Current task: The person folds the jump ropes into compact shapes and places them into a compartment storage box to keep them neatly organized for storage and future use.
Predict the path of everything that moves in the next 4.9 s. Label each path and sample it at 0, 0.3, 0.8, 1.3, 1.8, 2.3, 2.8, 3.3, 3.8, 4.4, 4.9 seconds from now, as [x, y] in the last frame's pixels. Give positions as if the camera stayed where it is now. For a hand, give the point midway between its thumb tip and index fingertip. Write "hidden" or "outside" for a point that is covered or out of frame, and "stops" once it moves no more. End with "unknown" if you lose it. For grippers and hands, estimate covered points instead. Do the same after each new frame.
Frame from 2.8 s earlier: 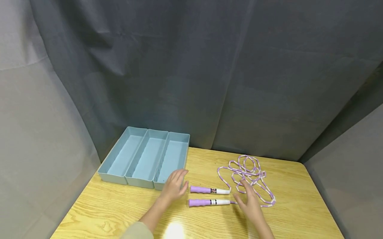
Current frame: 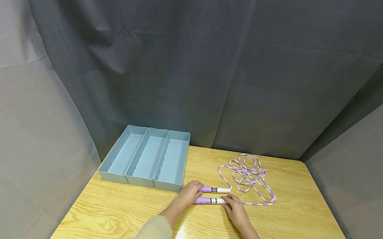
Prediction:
left hand: [208, 187] [208, 188] [209, 190] [213, 189] [212, 190] [213, 191] [216, 195] [217, 196] [218, 196] [219, 199] [220, 204]
right hand: [226, 199] [226, 200] [227, 201] [232, 199] [235, 194] [237, 193] [237, 191] [238, 191] [236, 188] stops

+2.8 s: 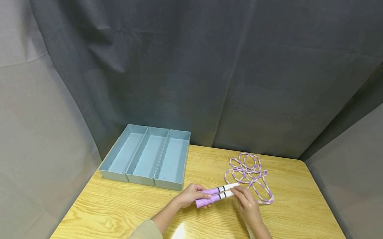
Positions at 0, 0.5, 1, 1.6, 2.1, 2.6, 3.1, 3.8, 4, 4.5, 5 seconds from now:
purple and white beaded jump rope: [230, 187] [230, 187] [227, 189] [230, 192] [230, 193] [227, 194] [227, 195] [226, 195] [226, 195] [229, 193] [227, 191]
left hand: [216, 194] [217, 195] [218, 195] [219, 198] [220, 203] [223, 206] [223, 208] [220, 211] [220, 211] [219, 211] [216, 210]
right hand: [238, 190] [238, 189] [237, 187] [237, 184] [238, 185] [235, 184] [232, 185] [231, 185] [231, 184] [238, 181] [239, 186]

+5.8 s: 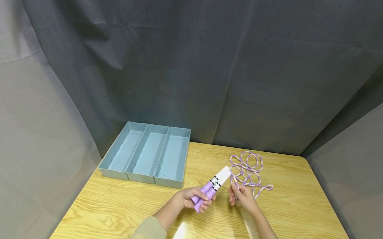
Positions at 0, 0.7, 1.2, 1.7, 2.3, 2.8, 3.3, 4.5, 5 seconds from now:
purple and white beaded jump rope: [223, 175] [216, 166] [211, 162] [208, 159] [211, 162] [216, 167] [222, 175] [223, 201] [227, 206]
left hand: [216, 197] [213, 189] [210, 184] [209, 181] [212, 183] [215, 189] [216, 196] [212, 210] [210, 215]
right hand: [235, 187] [235, 183] [233, 187] [231, 189] [226, 189] [223, 190] [222, 191] [223, 195] [224, 196]

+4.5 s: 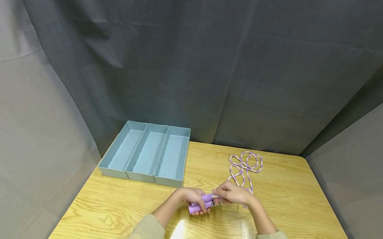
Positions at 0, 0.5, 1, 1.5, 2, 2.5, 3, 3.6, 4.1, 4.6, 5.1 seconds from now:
purple and white beaded jump rope: [223, 200] [226, 206] [228, 207] [229, 209] [228, 208] [224, 204] [228, 208] [221, 178] [217, 170] [222, 172] [225, 173]
left hand: [212, 210] [209, 215] [210, 215] [210, 217] [210, 216] [209, 212] [210, 215] [212, 199] [211, 191] [213, 193] [215, 194]
right hand: [223, 195] [223, 195] [219, 194] [219, 194] [218, 193] [218, 195] [218, 195] [227, 191] [229, 195] [228, 183] [234, 167]

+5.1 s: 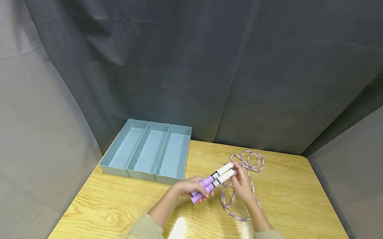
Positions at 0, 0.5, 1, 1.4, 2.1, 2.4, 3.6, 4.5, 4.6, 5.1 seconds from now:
purple and white beaded jump rope: [226, 173] [228, 171] [226, 168] [223, 161] [218, 152] [215, 148] [207, 146] [211, 150] [212, 151] [216, 155]
left hand: [216, 193] [217, 193] [218, 192] [216, 187] [216, 179] [215, 175] [211, 170] [210, 174] stops
right hand: [234, 167] [234, 167] [232, 171] [233, 172] [227, 174] [225, 177] [218, 184] [212, 189] [212, 188] [211, 186]

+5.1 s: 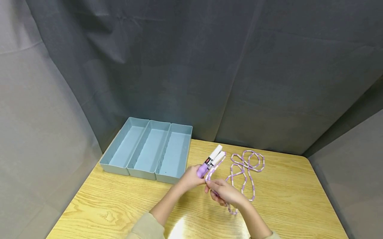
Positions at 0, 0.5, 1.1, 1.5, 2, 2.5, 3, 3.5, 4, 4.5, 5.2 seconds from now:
purple and white beaded jump rope: [217, 155] [217, 153] [219, 157] [221, 161] [221, 168] [222, 175] [219, 177] [220, 182] [223, 184] [223, 177] [214, 154]
left hand: [213, 176] [213, 171] [214, 168] [214, 172] [213, 177] [210, 183] [207, 183] [206, 187] [208, 189] [208, 185] [206, 168]
right hand: [212, 185] [211, 185] [210, 186] [211, 186] [218, 186] [226, 188] [239, 181] [239, 168] [235, 166] [229, 174] [220, 177]

